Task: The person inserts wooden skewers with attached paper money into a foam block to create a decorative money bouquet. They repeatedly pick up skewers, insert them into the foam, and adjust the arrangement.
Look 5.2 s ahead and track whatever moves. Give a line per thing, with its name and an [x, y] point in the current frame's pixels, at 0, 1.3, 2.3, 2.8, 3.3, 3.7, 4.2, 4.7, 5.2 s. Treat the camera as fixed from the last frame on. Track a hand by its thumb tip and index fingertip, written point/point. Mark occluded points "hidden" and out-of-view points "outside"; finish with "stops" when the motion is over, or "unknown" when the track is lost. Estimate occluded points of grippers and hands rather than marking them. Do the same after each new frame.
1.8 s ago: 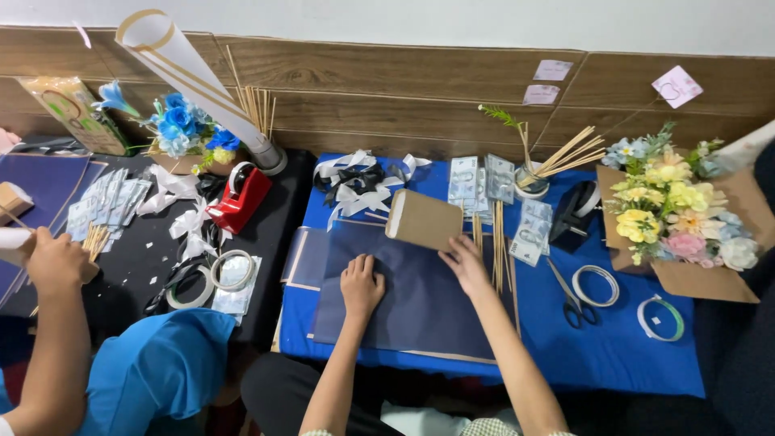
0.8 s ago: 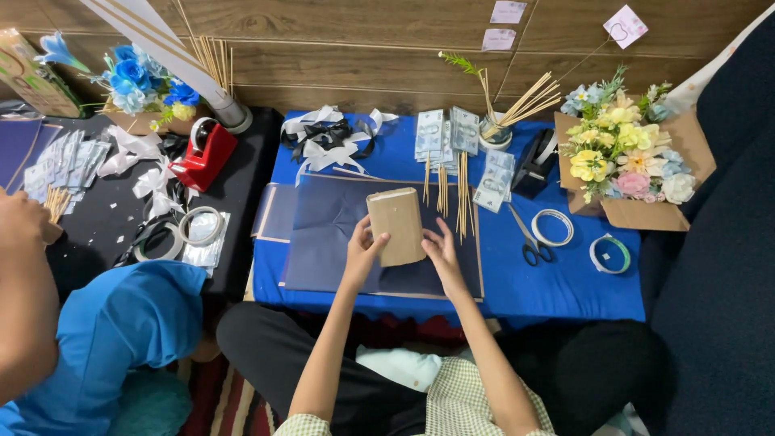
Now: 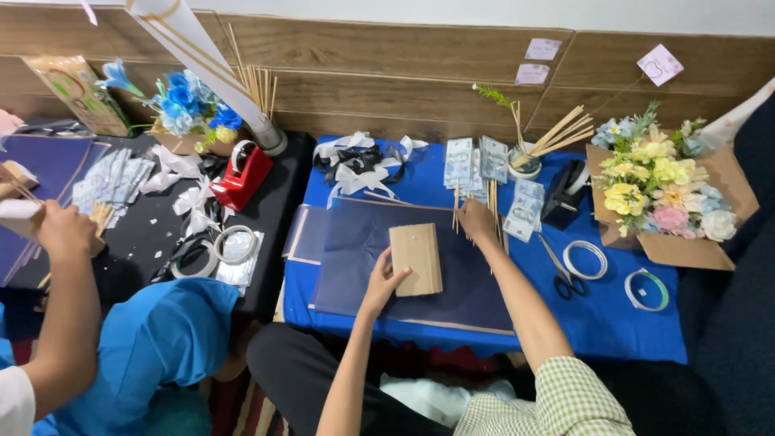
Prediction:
wooden skewer with banknote: hidden [522, 157] [472, 155] [470, 154] [472, 156] [459, 158] [454, 162] [485, 149] [484, 154]
left hand: [412, 268]/[394, 245] [424, 276]/[412, 239] stops
right hand: [456, 211]/[460, 219] [478, 227]/[479, 228] [451, 226]/[452, 224] [450, 226]/[451, 224] [448, 226]/[450, 225] [447, 228]/[451, 228] [447, 223]/[450, 213] [463, 194]/[461, 193] [462, 198]/[459, 198]

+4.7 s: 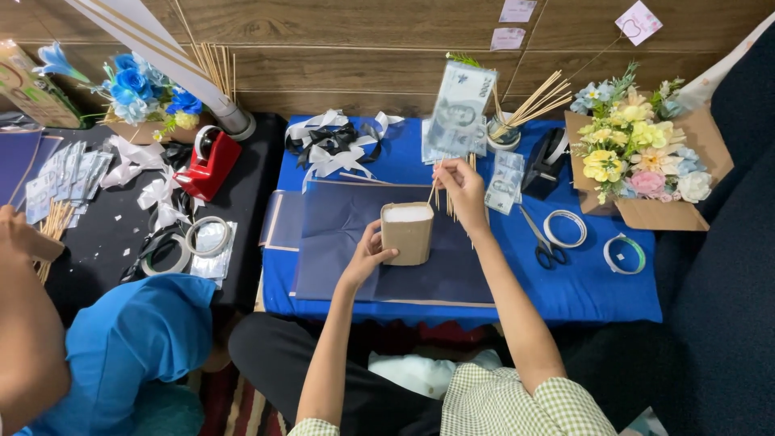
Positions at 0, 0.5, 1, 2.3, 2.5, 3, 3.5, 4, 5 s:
wooden skewer with banknote: [458, 120] [457, 125] [451, 130] [434, 159] [434, 159] [435, 164] [437, 165] [433, 176] [430, 175]
right hand: [438, 168]/[436, 168] [437, 173]/[435, 173] [432, 180]/[431, 181] [442, 179]/[453, 166] [430, 175]/[433, 165] [433, 179]/[434, 176] [429, 179]/[431, 174] [422, 188]/[423, 183] [422, 191]/[423, 185]

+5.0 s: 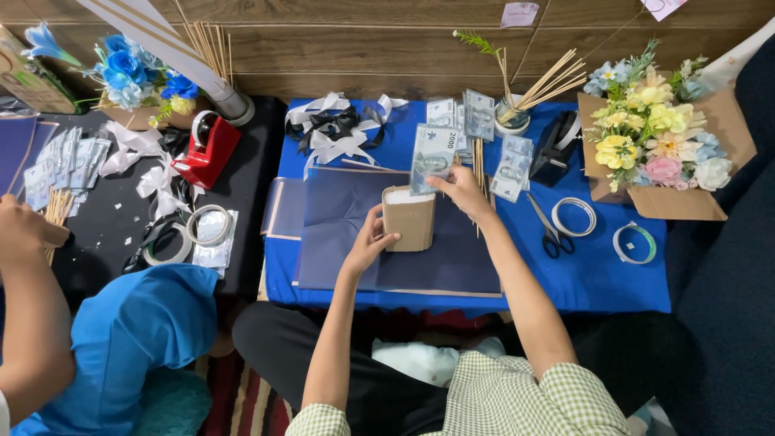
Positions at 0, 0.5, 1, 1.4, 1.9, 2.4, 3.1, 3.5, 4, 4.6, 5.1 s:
cardboard-wrapped foam block: [408, 219] [408, 219] [408, 220] [407, 220] [408, 220] [407, 219] [407, 215] [397, 209] stops
wooden skewer with banknote: [432, 161] [432, 157] [431, 159] [429, 157] [435, 159] [429, 156] [432, 151] [413, 143] [414, 141] [416, 147] [419, 151]
wooden skewer with banknote: hidden hidden hidden hidden hidden hidden hidden hidden hidden [471, 119] [528, 111]
right hand: [424, 178]/[425, 172] [423, 174]/[423, 167] [421, 186]/[427, 185] [429, 183]/[426, 185] [429, 180]/[426, 187] [429, 178]/[426, 184] [422, 193]/[428, 176] [453, 172]/[455, 174] [445, 171]/[450, 176] [478, 166]/[472, 162] [466, 171]/[469, 168]

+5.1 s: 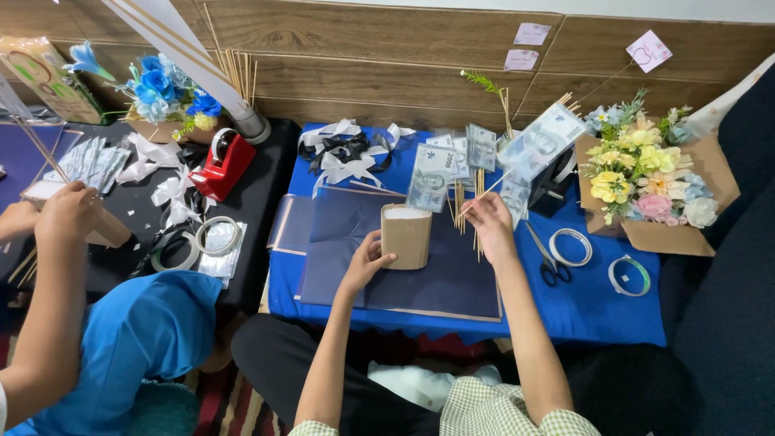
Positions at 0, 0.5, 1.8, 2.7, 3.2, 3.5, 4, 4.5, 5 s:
wooden skewer with banknote: [534, 148] [527, 128] [410, 139] [399, 143] [403, 150] [400, 148] [411, 150] [405, 153] [404, 154]
right hand: [475, 200]/[477, 197] [444, 190]/[453, 190] [408, 207]/[410, 203] [406, 204]/[408, 205] [409, 211]/[412, 217] [406, 205]/[410, 204] [412, 203]/[413, 207] [458, 195]/[458, 195] [424, 201]/[427, 195]

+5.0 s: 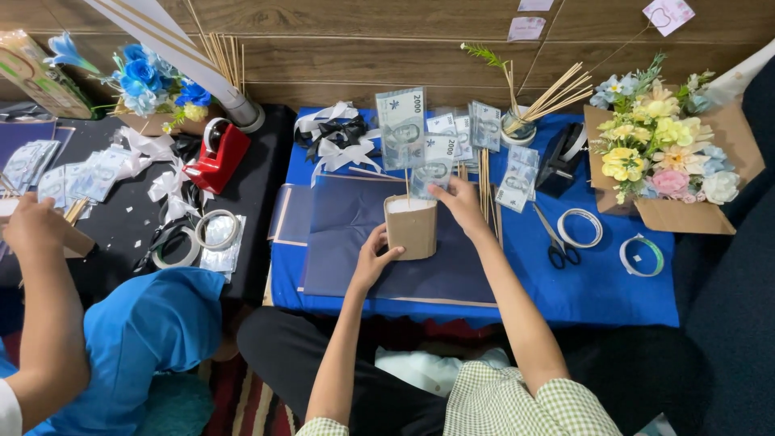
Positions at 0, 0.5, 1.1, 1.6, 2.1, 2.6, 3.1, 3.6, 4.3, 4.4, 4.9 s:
wooden skewer with banknote: [402, 136] [403, 136] [403, 133] [405, 134] [408, 145] [414, 149] [415, 150] [416, 161] [414, 169] stops
left hand: [408, 249]/[396, 220] [407, 250]/[396, 220] [401, 248]/[382, 210] [413, 185]/[413, 182] [411, 195]/[410, 194] [419, 184]/[404, 179] [413, 170]/[408, 166] [412, 178]/[409, 179] [414, 186]/[410, 184] stops
right hand: [424, 185]/[427, 178] [426, 186]/[424, 176] [416, 218]/[429, 185] [418, 216]/[429, 183] stops

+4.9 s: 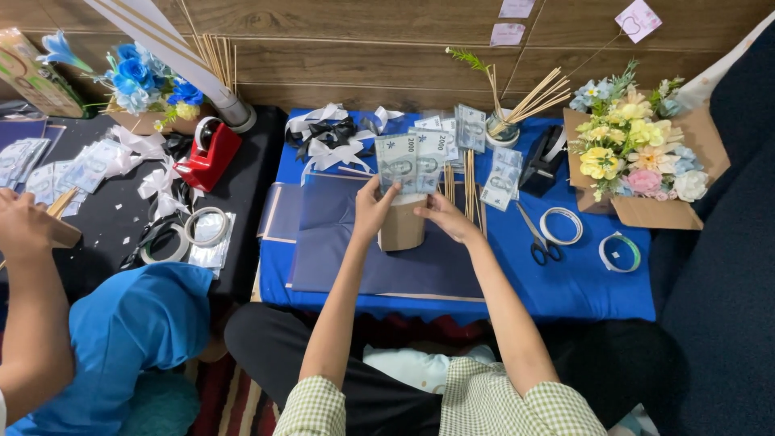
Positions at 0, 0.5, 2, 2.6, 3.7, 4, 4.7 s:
wooden skewer with banknote: [430, 163] [431, 162] [413, 150] [409, 158] [408, 157] [420, 158] [426, 158]
wooden skewer with banknote: [397, 166] [398, 164] [384, 150] [383, 158] [381, 158] [389, 157] [396, 153]
wooden skewer with banknote: hidden hidden hidden hidden [463, 117] [479, 127] [371, 111]
left hand: [399, 185]/[395, 178] [408, 177]/[400, 169] [390, 216]/[374, 198] [383, 222]/[369, 203] [381, 219]/[369, 204] [388, 224]/[373, 200] [396, 227]/[380, 197]
right hand: [407, 210]/[415, 181] [407, 208]/[416, 179] [427, 196]/[424, 185] [442, 186]/[447, 181] [453, 169]/[451, 172] [458, 182]/[459, 183] [373, 179]/[376, 178]

